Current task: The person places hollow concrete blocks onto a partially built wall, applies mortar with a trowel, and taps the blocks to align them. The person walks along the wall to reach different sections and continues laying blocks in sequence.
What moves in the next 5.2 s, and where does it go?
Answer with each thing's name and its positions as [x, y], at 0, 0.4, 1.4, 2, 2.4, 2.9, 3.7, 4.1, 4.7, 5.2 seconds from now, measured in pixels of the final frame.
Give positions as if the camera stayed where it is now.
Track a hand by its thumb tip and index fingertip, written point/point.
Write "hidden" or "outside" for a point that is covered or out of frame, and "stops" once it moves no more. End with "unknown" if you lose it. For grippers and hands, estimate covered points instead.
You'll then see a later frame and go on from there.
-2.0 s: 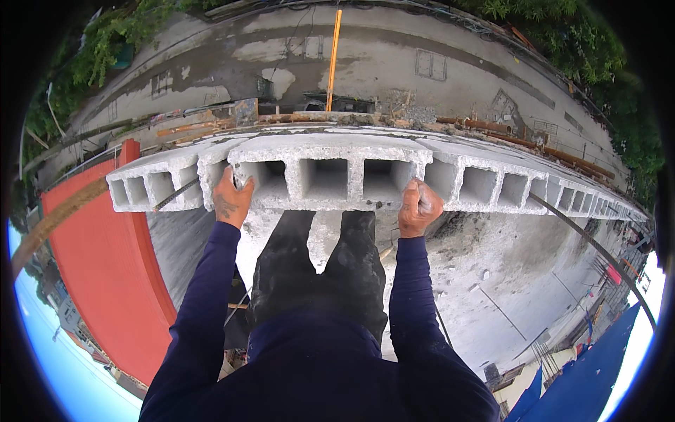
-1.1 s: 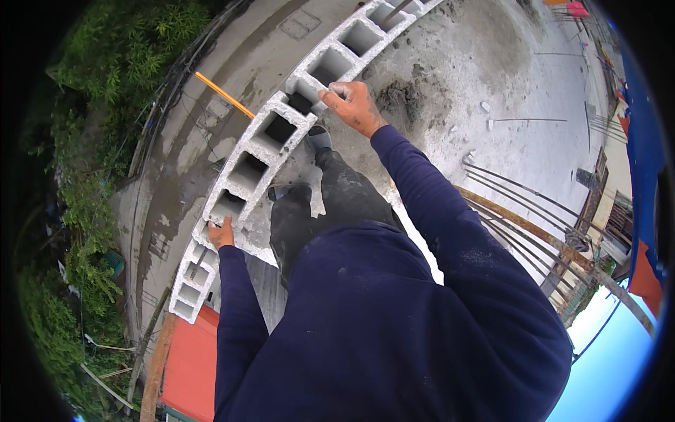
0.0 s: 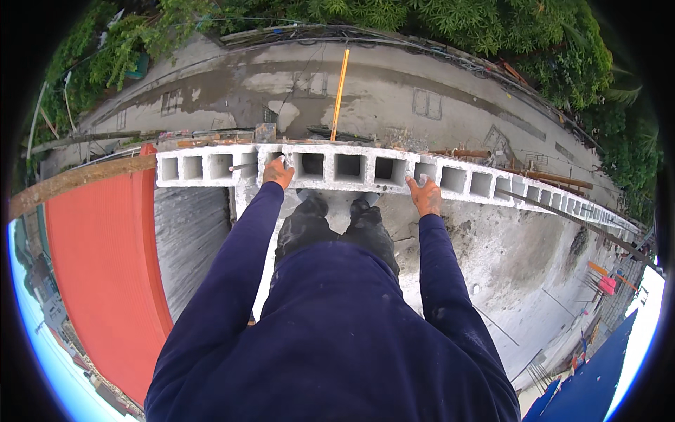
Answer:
right hand: [408, 179]/[424, 179] [401, 183]/[415, 188] [403, 185]/[415, 192] [403, 185]/[414, 191] [403, 186]/[412, 192] [402, 186]/[414, 193] [400, 190]/[415, 192] [400, 190]/[414, 190] stops

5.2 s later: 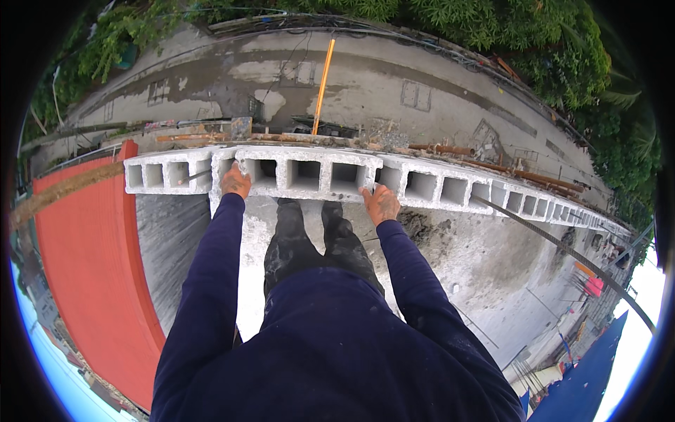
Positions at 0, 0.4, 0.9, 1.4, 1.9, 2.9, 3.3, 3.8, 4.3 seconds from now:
hollow concrete block: [305, 174] [306, 174] [307, 172] [312, 162] stops
pointed masonry trowel: hidden hidden hidden hidden [359, 276] [366, 246] [376, 239] [347, 198] [245, 193]
left hand: [249, 176]/[235, 164] [248, 177]/[235, 166] [247, 180]/[230, 162] [236, 271]/[233, 263] [217, 238]/[215, 228] [271, 289]/[248, 263] [275, 299]/[256, 280] [264, 305]/[257, 302] [267, 314]/[265, 311]
right hand: [362, 189]/[375, 191] [362, 191]/[374, 194] [372, 187]/[387, 183] [395, 289]/[393, 293] [348, 305]/[346, 304] [348, 255]/[349, 261] [352, 247]/[356, 245] [316, 189]/[324, 188] [216, 198]/[223, 193]

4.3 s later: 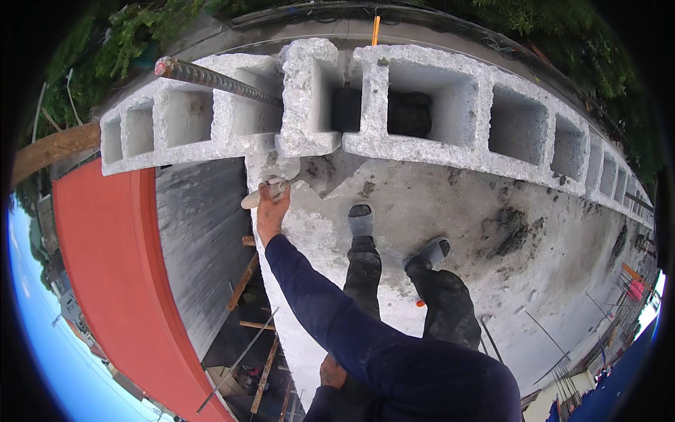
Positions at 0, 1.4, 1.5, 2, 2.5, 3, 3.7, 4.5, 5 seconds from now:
pointed masonry trowel: [314, 175] [518, 294] [522, 329] [475, 394] [499, 383] [512, 387] [505, 380] [545, 346] [573, 349]
left hand: [343, 357]/[339, 352] [332, 298]/[327, 298] [334, 288]/[325, 286] [406, 266]/[387, 257] [457, 281]/[445, 268] [499, 288]/[489, 280] [509, 220]/[505, 215] [594, 249]/[592, 245] [605, 259]/[605, 254]
right hand: [265, 184]/[276, 176] [503, 354]/[513, 338] [497, 373]/[504, 363] [450, 403]/[445, 404] [474, 395]/[470, 397] [486, 397]/[482, 400] [489, 390]/[484, 390] [541, 351]/[531, 354] [575, 348]/[568, 350]

